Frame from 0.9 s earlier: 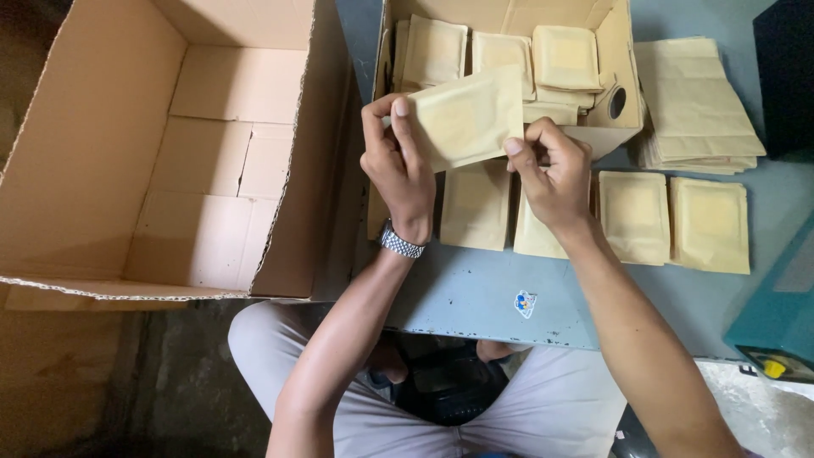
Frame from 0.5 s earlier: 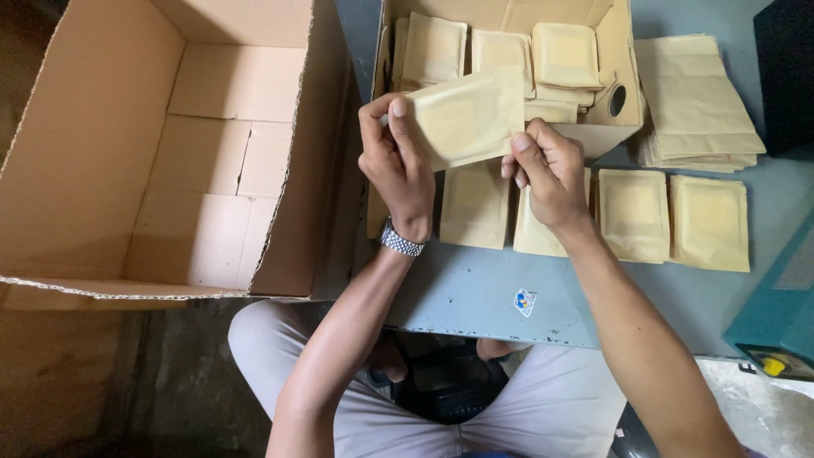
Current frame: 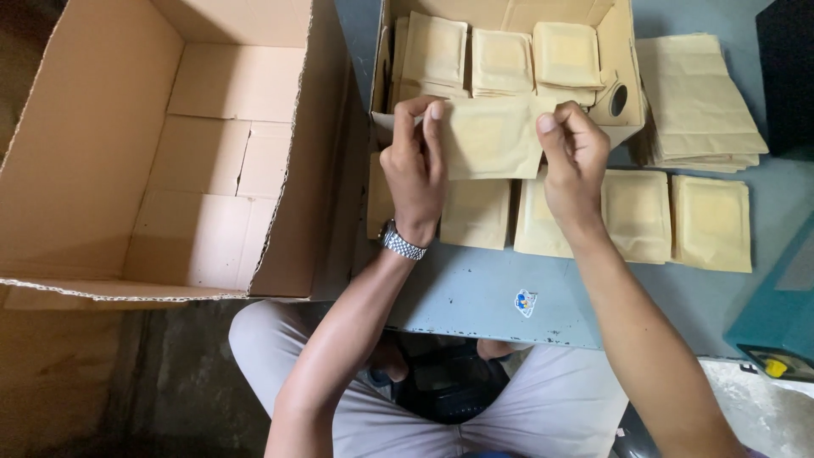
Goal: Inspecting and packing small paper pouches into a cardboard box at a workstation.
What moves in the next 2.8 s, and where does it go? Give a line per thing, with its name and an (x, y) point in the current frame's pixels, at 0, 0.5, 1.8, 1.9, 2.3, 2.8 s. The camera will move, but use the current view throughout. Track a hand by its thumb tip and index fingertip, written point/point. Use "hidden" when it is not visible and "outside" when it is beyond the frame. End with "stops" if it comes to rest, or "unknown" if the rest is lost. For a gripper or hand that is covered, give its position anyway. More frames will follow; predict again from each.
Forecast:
small tan paper pouch: (486, 137) (479, 127) (463, 120) (465, 120) (487, 137) (510, 150)
left hand: (428, 111)/(435, 108) (413, 112)/(423, 107) (390, 109)/(402, 104) (394, 110)/(405, 105) (425, 112)/(433, 108) (461, 129)/(462, 120)
right hand: (551, 113)/(545, 143) (539, 117)/(535, 143) (535, 124)/(528, 159) (527, 127)/(525, 157) (555, 119)/(545, 149) (585, 112)/(579, 147)

